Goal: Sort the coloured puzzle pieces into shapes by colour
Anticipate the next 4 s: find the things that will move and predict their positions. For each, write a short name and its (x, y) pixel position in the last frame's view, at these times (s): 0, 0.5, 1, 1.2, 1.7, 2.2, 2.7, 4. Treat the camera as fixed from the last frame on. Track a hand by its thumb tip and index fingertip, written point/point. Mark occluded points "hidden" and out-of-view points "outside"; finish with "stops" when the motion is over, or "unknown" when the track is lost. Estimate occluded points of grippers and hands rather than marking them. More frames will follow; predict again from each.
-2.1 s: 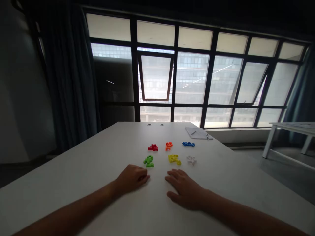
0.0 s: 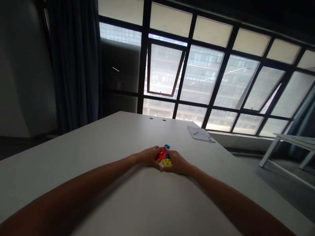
pile of coloured puzzle pieces: (164, 158) (156, 153) (157, 160) (150, 158) (147, 158) (137, 163) (137, 165) (126, 165)
left hand: (161, 172)/(167, 147) (160, 148)/(160, 141) (161, 167)/(162, 153) (165, 199)/(172, 176) (138, 134)/(140, 135) (141, 134)/(138, 133) (155, 146)/(150, 148) (140, 150)/(140, 145)
right hand: (162, 171)/(163, 149) (156, 156)/(158, 142) (164, 139)/(162, 138) (153, 143)/(153, 143) (162, 157)/(166, 149) (159, 173)/(160, 154) (164, 172)/(163, 157) (157, 185)/(151, 178)

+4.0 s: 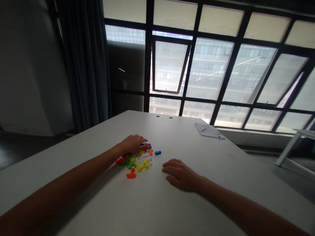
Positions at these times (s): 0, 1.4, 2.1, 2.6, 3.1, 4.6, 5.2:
pile of coloured puzzle pieces: (137, 160) (129, 153) (133, 155) (133, 155) (142, 153) (164, 176) (170, 177)
left hand: (149, 146)/(149, 142) (152, 163)/(155, 156) (168, 188)/(170, 163) (167, 182)/(169, 163) (147, 162)/(150, 145) (150, 168)/(157, 158) (166, 170)/(169, 159)
right hand: (167, 179)/(161, 172) (168, 177)/(162, 173) (181, 185)/(178, 163) unknown

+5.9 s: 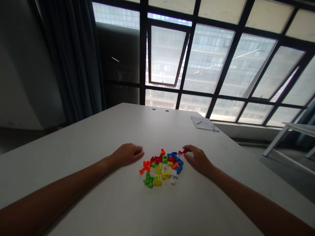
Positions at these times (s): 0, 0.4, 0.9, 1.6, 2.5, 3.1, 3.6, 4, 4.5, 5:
red notched puzzle piece: (182, 153) (182, 150) (168, 141) (161, 138) (155, 131) stops
red notched puzzle piece: (171, 159) (171, 159) (171, 159) (171, 159) (171, 159) (171, 159) (169, 161) (166, 158) (165, 154) (166, 154)
left hand: (144, 153)/(137, 157) (144, 153)/(137, 157) (165, 144)/(165, 138) (158, 142)/(158, 137) (153, 142)/(153, 142) (157, 151)/(158, 150) (164, 162)/(165, 157) (164, 161)/(166, 153) (162, 158)/(164, 151) (163, 158)/(163, 151)
right hand: (185, 155)/(183, 150) (186, 151)/(183, 145) (172, 143)/(169, 137) (174, 143)/(171, 138) (175, 147)/(171, 148) (173, 164)/(171, 159) (173, 163)/(170, 154) (170, 162)/(170, 152) (168, 163)/(169, 154) (170, 158)/(169, 156)

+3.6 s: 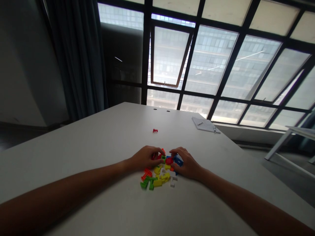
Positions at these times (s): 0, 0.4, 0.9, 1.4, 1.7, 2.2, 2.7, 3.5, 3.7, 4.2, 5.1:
red notched puzzle piece: (169, 161) (165, 157) (165, 154) (165, 153) (166, 153) (155, 134) stops
left hand: (163, 162)/(164, 157) (163, 161)/(165, 153) (161, 157)/(164, 151) (162, 158)/(163, 150) (163, 157)/(162, 152) (155, 136)/(152, 135) (154, 134)/(149, 135) (159, 151)/(164, 150) (159, 151)/(160, 149) (161, 151)/(160, 149) (161, 148)/(161, 145)
right hand: (173, 163)/(170, 154) (170, 161)/(169, 152) (168, 162)/(168, 154) (170, 158)/(169, 155) (170, 156)/(168, 155) (173, 155)/(169, 154) (173, 154)/(170, 156) (172, 152)/(166, 149) (167, 152)/(161, 149) (165, 154)/(162, 146) (167, 147)/(165, 145)

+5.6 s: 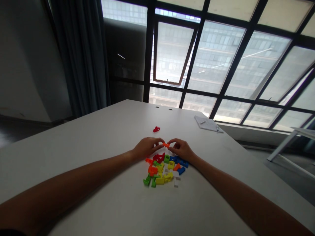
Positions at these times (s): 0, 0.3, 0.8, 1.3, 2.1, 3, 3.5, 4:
orange notched puzzle piece: (166, 145) (167, 146) (177, 139) (176, 131) stops
red notched puzzle piece: (161, 157) (161, 157) (161, 157) (161, 157) (161, 155) (164, 150) (165, 147) (165, 146)
left hand: (164, 146)/(164, 144) (164, 146)/(165, 143) (161, 146)/(163, 138) (161, 147)/(163, 143) (163, 150)/(164, 151) (164, 147)/(165, 145) stops
right hand: (168, 148)/(168, 144) (168, 149)/(167, 146) (180, 140)/(179, 139) (176, 136)/(177, 128) (172, 147)/(170, 146) (168, 151)/(164, 146) (169, 149)/(167, 146) (169, 149)/(167, 146)

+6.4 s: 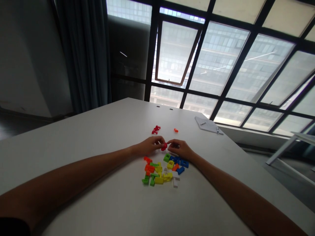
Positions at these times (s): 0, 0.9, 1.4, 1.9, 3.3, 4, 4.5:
red puzzle piece with hole: (164, 147) (166, 146) (167, 144) (166, 142) (153, 134) stops
green puzzle piece with hole: (167, 157) (167, 157) (167, 157) (167, 157) (167, 157) (166, 154) (166, 148)
left hand: (166, 146)/(165, 146) (165, 148)/(165, 145) (165, 148)/(166, 138) (165, 146)/(166, 135) (154, 139)/(151, 138) (163, 153)/(160, 150) (163, 152)/(163, 147)
right hand: (169, 150)/(167, 145) (168, 152)/(167, 148) (169, 150)/(168, 144) (170, 147)/(168, 142) (171, 144)/(169, 143) (167, 151)/(166, 152) (169, 146)/(171, 151)

